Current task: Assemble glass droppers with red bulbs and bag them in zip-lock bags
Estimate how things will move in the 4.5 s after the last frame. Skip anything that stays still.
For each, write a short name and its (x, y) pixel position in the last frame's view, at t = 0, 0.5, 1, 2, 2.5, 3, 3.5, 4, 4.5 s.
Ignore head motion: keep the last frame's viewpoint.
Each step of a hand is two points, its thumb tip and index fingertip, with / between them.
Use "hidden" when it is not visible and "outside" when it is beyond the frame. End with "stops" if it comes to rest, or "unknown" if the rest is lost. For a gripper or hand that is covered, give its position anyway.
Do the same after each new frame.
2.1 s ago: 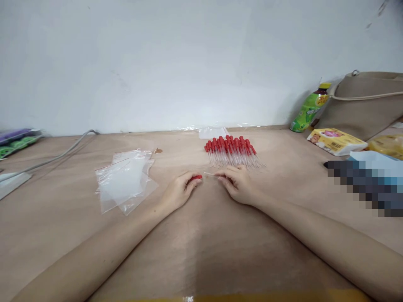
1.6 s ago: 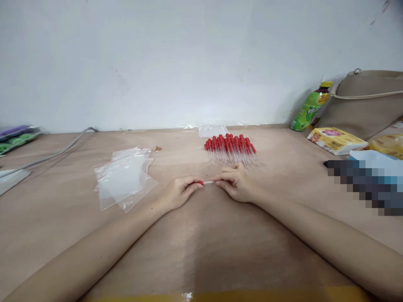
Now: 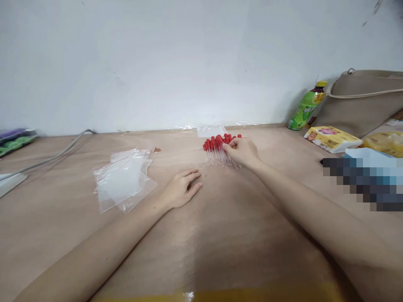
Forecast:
clear zip-lock bag: (119, 182) (119, 182) (119, 182) (122, 181) (173, 196) (181, 195) (192, 196) (196, 196) (197, 196)
left hand: (201, 184)/(203, 174) (202, 184)/(204, 175) (202, 185)/(203, 175) (116, 172)/(118, 171) (179, 192)/(189, 180) (192, 205)/(193, 179) (190, 204)/(195, 181) (185, 203)/(194, 184) (186, 204)/(194, 185)
right hand: (225, 145)/(229, 152) (217, 144)/(220, 151) (220, 186)/(219, 182) unknown

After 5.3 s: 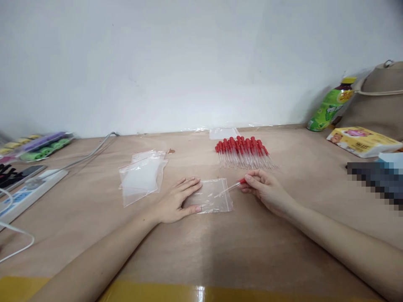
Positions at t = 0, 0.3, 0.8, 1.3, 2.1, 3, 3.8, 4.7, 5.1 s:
clear zip-lock bag: (210, 196) (209, 195) (209, 193) (209, 191) (209, 189) stops
glass dropper with red bulb: (231, 188) (247, 181) (221, 200) (217, 194) (212, 192) stops
glass dropper with red bulb: hidden hidden hidden hidden (235, 145) (245, 171) (224, 181) (214, 186) (212, 191)
right hand: (246, 174)/(248, 177) (260, 166)/(263, 170) (234, 196)/(234, 198) (236, 193)/(232, 192) (231, 139)/(233, 140) (253, 161)/(258, 164) (237, 179)/(237, 178) (230, 187)/(227, 184) (227, 192)/(221, 186)

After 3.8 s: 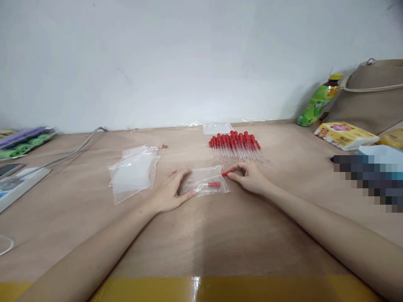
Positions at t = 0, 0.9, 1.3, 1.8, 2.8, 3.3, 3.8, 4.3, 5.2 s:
glass dropper with red bulb: (217, 176) (207, 181) (205, 186) stops
glass dropper with red bulb: hidden hidden hidden hidden hidden hidden (235, 136) (238, 166) (209, 179)
left hand: (195, 192)/(192, 172) (196, 192)/(194, 175) (196, 192)/(196, 177) (196, 194)/(198, 178) (196, 194)/(199, 177) (196, 195)/(199, 177) (196, 194)/(199, 177) (195, 193)/(200, 176) (195, 192)/(199, 172)
right hand: (230, 173)/(230, 172) (223, 182)/(220, 178) (220, 186)/(214, 181) (220, 184)/(221, 184) (233, 164)/(233, 167) (226, 146)/(229, 149) (232, 141)/(233, 141) (237, 162)/(241, 154) (227, 182)/(218, 179)

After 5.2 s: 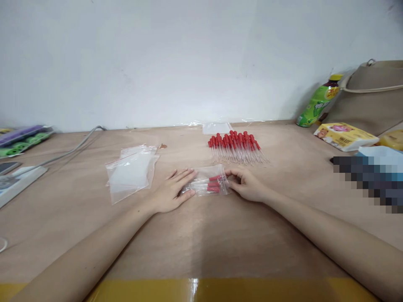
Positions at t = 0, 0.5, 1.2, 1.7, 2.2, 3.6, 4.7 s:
glass dropper with red bulb: hidden hidden (239, 136) (238, 131) (241, 160) (206, 178) (206, 178)
right hand: (226, 182)/(218, 179) (228, 181)/(216, 174) (233, 134)/(234, 131) (234, 123)/(235, 124) (247, 145)/(251, 149) (241, 144)/(238, 145) (254, 148)/(258, 154)

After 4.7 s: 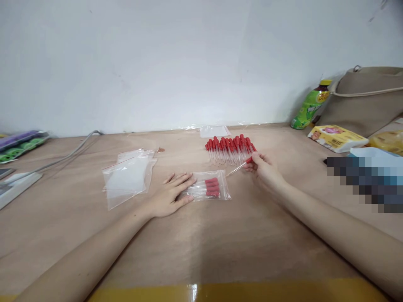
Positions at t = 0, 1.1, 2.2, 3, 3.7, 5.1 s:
clear zip-lock bag: (207, 186) hidden (199, 189) (183, 158) stops
glass dropper with red bulb: (241, 166) (219, 178) hidden hidden hidden hidden
right hand: (251, 151)/(254, 156) (226, 179)/(225, 175) (214, 193)/(214, 187) (221, 186)/(212, 178) (220, 187)/(211, 177) (217, 128)/(218, 131)

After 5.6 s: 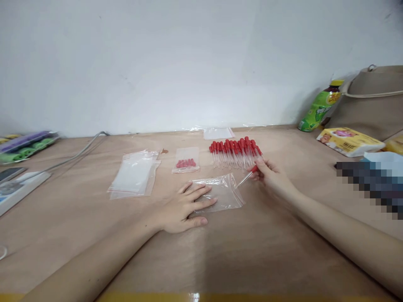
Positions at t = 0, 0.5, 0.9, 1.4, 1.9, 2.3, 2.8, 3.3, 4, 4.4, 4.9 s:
clear zip-lock bag: (215, 194) (216, 191) (218, 192) (222, 194) (221, 192) (223, 193) stops
glass dropper with red bulb: (247, 176) (234, 193) (234, 193) (224, 200) stops
glass dropper with red bulb: hidden hidden hidden hidden hidden hidden (237, 143) (243, 145) (240, 190) (227, 193) (224, 197)
left hand: (207, 224)/(218, 200) (207, 206)/(218, 190) (208, 206)/(220, 192) (205, 210)/(215, 194) (204, 209)/(211, 193) (203, 203)/(205, 202) (203, 204)/(214, 199) (203, 205)/(215, 199) (204, 206)/(214, 190) (205, 206)/(215, 189) (204, 205)/(214, 195)
right hand: (257, 159)/(256, 165) (243, 197)/(243, 194) (241, 197)/(244, 194) (238, 195)/(239, 205) (237, 193)/(236, 183) (246, 150)/(246, 151) (229, 140)/(230, 142) (242, 130)/(245, 132) (252, 190)/(247, 186) (237, 195)/(238, 191) (249, 170)/(248, 170)

